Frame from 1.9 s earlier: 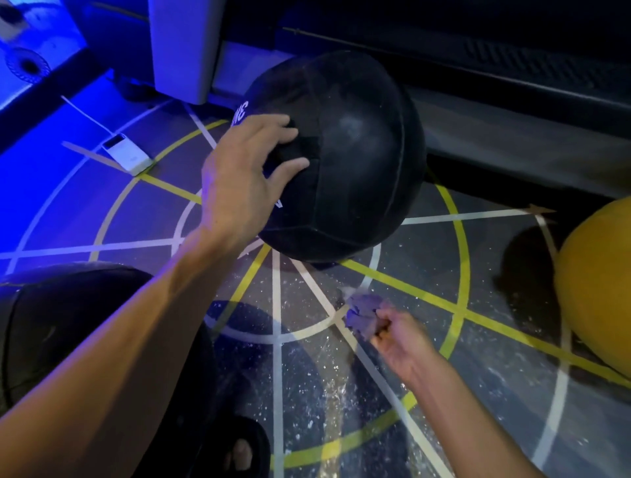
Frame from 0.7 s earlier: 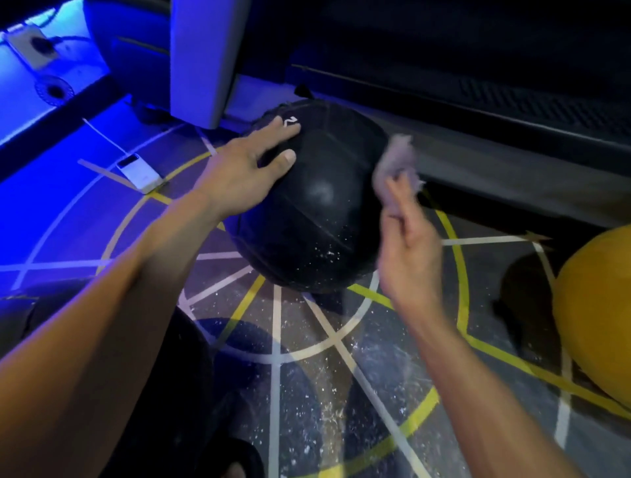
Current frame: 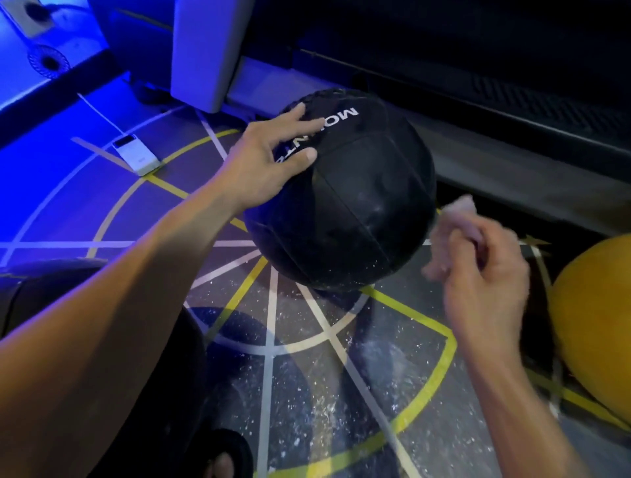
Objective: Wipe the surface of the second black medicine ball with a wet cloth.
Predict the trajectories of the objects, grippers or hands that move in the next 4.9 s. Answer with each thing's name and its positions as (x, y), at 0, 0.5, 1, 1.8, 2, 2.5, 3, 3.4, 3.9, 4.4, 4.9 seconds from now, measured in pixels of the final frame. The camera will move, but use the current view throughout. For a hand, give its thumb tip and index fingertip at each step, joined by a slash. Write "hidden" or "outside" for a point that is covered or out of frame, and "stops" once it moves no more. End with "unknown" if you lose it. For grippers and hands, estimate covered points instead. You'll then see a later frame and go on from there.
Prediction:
black medicine ball: (338, 189) (355, 190) (348, 192) (313, 207) (314, 210) (295, 225) (296, 242) (307, 249) (344, 210) (331, 222) (328, 229)
small pink wet cloth: (452, 235) (389, 316) (422, 251) (398, 240) (400, 267) (383, 267) (398, 277) (412, 305) (442, 244) (434, 198) (423, 191)
left hand: (313, 154)/(320, 123) (340, 168)/(344, 124) (307, 178)/(310, 137) (302, 152)/(279, 108) (297, 160)/(279, 117) (249, 203)/(230, 152) (248, 183)/(228, 143) (273, 163)/(272, 136) (308, 175)/(303, 129) (291, 218)/(277, 156) (295, 232)/(274, 168)
right hand: (462, 230)/(445, 215) (406, 300)/(395, 299) (398, 287)/(406, 251) (380, 267)/(390, 236) (387, 279)/(391, 252) (389, 266)/(385, 247) (386, 279)/(374, 265) (403, 302)/(395, 284) (430, 275)/(435, 243) (423, 224)/(429, 189) (390, 227)/(387, 194)

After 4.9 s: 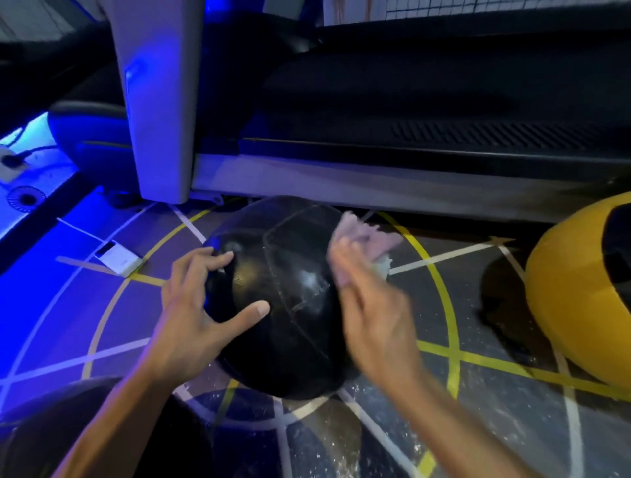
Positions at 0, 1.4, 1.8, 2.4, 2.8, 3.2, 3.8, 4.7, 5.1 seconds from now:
black medicine ball: (291, 297) (284, 321) (282, 360) (284, 357) (282, 355) (272, 359) (269, 357) (276, 366) (278, 366)
small pink wet cloth: (363, 242) (341, 230) (291, 300) (344, 263) (402, 348) (394, 315) (385, 336) (370, 276) (365, 253)
left hand: (260, 309)/(232, 256) (220, 328)/(228, 313) (256, 348)/(239, 284) (252, 339)/(238, 279) (237, 330)/(225, 275) (218, 347)/(208, 288) (214, 342)/(204, 288) (230, 365)/(216, 301) (240, 363)/(223, 298)
right hand: (344, 280)/(334, 252) (344, 255)/(327, 228) (289, 351)/(259, 316) (341, 299)/(316, 271) (401, 357)/(386, 349) (399, 338)/(386, 331) (389, 372)/(378, 343) (368, 299)/(362, 282) (370, 272)/(355, 273)

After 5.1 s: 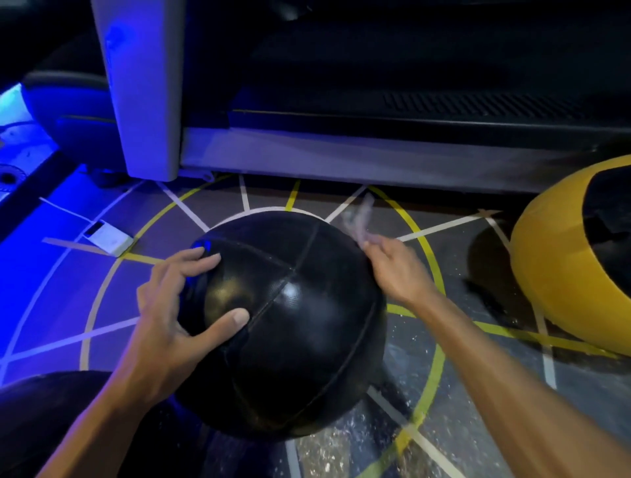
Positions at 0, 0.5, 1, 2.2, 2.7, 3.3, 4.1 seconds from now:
black medicine ball: (280, 324) (299, 340) (296, 336) (308, 266) (316, 274) (324, 284) (317, 301)
small pink wet cloth: (360, 222) (298, 216) (403, 277) (415, 257) (441, 272) (416, 241) (369, 201)
left hand: (243, 321)/(223, 262) (289, 362)/(263, 292) (225, 295)/(211, 259) (251, 245)/(225, 212) (280, 275)/(242, 219) (298, 305)/(253, 238) (333, 343)/(285, 263)
right hand: (364, 239)/(350, 242) (309, 233)/(311, 251) (412, 296)/(413, 304) (417, 263)/(413, 278) (450, 259)/(448, 273) (418, 236)/(406, 223) (370, 224)/(349, 199)

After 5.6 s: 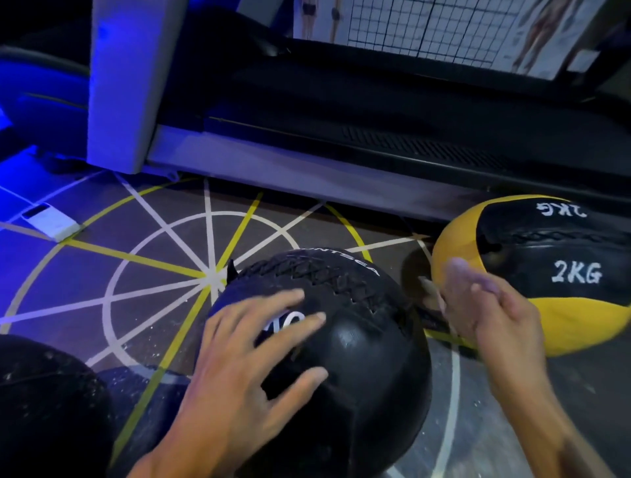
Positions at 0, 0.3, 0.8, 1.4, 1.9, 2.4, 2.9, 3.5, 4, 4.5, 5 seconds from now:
black medicine ball: (320, 367) (330, 371) (334, 383) (331, 385) (320, 371) (298, 340) (243, 285) (183, 286) (190, 291) (281, 270) (273, 293)
small pink wet cloth: (456, 294) (391, 271) (305, 276) (262, 277) (333, 266) (434, 309) (327, 354) (277, 327) (272, 360) (374, 282) (374, 304)
left hand: (319, 368)/(319, 322) (349, 403)/(352, 343) (357, 394)/(373, 354) (354, 381)/(371, 341) (317, 351)/(335, 316) (245, 291)/(261, 266) (276, 261)/(264, 216) (146, 243)/(135, 207) (158, 258)/(144, 215) (197, 248)/(190, 262) (204, 285)/(191, 250)
right hand: (478, 282)/(459, 262) (399, 274)/(378, 272) (319, 288)/(290, 279) (276, 272)/(267, 289) (353, 278)/(330, 276) (431, 285)/(413, 274) (343, 341)/(330, 339) (275, 325)/(274, 309) (278, 343)/(268, 346) (378, 277)/(365, 265) (370, 303)/(364, 286)

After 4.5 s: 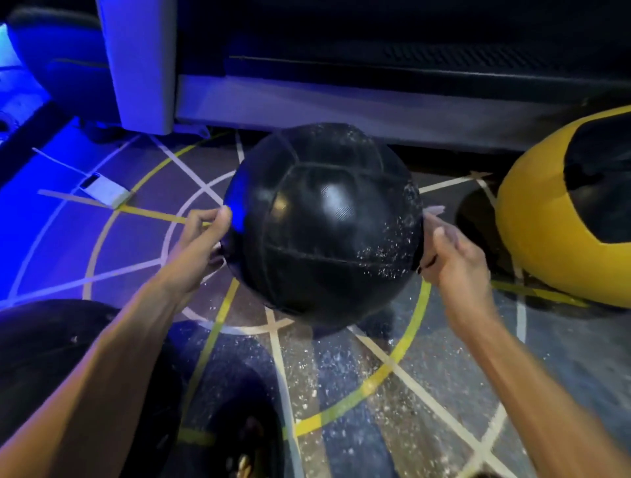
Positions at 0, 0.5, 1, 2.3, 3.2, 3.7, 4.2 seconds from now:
black medicine ball: (322, 225) (316, 249) (310, 260) (345, 312) (366, 325) (364, 322) (350, 320)
small pink wet cloth: (430, 232) (430, 256) (406, 193) (432, 211) (352, 202) (322, 288) (418, 205)
left hand: (230, 206)/(226, 222) (244, 244)/(227, 209) (257, 288)/(223, 234) (285, 333)/(249, 256) (321, 364)/(281, 279) (313, 347)/(278, 272) (289, 326)/(262, 249)
right hand: (436, 226)/(419, 212) (426, 255)/(418, 236) (372, 223)/(368, 185) (433, 208)/(408, 208) (344, 231)/(335, 242) (348, 285)/(310, 270) (419, 203)/(395, 209)

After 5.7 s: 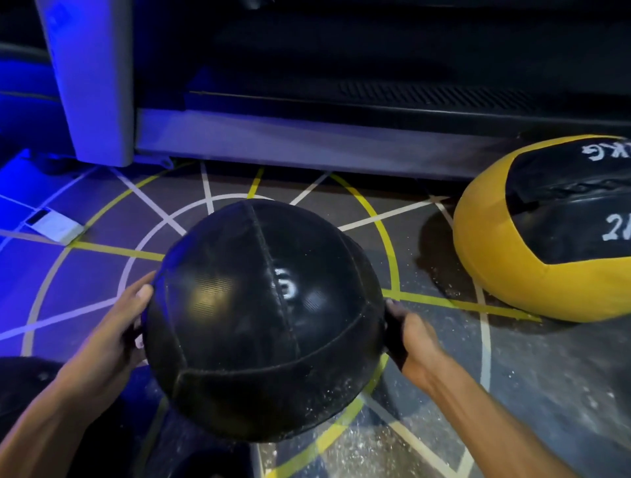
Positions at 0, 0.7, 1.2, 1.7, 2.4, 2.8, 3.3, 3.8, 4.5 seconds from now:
black medicine ball: (264, 317) (268, 246) (267, 250) (264, 269) (253, 280) (250, 279) (275, 243) (280, 233) (278, 226)
small pink wet cloth: (392, 317) (375, 253) (313, 223) (320, 198) (355, 219) (303, 221) (336, 192) (398, 304) (380, 247)
left hand: (156, 299)/(182, 276) (193, 210)/(189, 190) (209, 237)/(192, 197) (227, 258)/(207, 201) (206, 286)/(185, 227) (209, 279)/(187, 222) (234, 218)/(217, 182) (212, 187)/(199, 175) (191, 217)/(189, 202)
right hand: (384, 304)/(371, 306) (375, 258)/(368, 236) (316, 252)/(304, 216) (316, 235)/(304, 205) (357, 238)/(342, 241) (319, 261)/(308, 229) (323, 223)/(315, 190) (413, 292)/(401, 276) (376, 253)/(365, 239)

